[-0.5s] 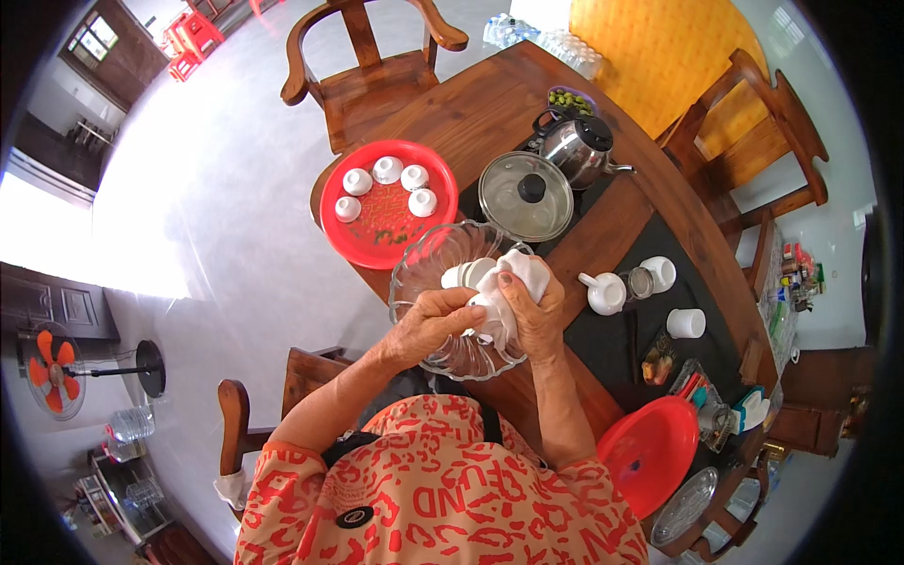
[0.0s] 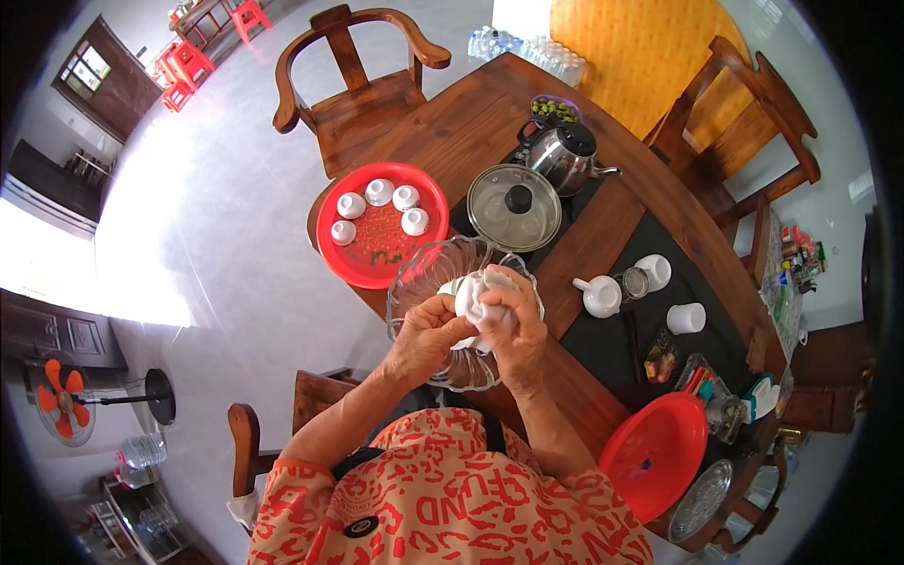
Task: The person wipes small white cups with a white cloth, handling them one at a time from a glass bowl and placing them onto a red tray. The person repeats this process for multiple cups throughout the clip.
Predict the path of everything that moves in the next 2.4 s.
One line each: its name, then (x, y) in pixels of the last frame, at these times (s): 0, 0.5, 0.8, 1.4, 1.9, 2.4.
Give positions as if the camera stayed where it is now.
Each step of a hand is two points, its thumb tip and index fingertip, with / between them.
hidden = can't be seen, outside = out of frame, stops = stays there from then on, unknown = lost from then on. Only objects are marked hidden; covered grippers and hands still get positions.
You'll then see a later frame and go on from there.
white cloth: (492, 302) (495, 318) (499, 328) (487, 326) (487, 319) (491, 314)
left hand: (473, 313)/(475, 314) (479, 328)/(478, 326) (481, 337)/(485, 324) (476, 336)/(477, 326) (457, 314)/(462, 308) (464, 320)/(474, 318)
right hand: (482, 315)/(491, 293) (478, 320)/(489, 290) (477, 328)/(487, 305) (468, 328)/(468, 311) (474, 332)/(483, 298) (487, 317)/(489, 291)

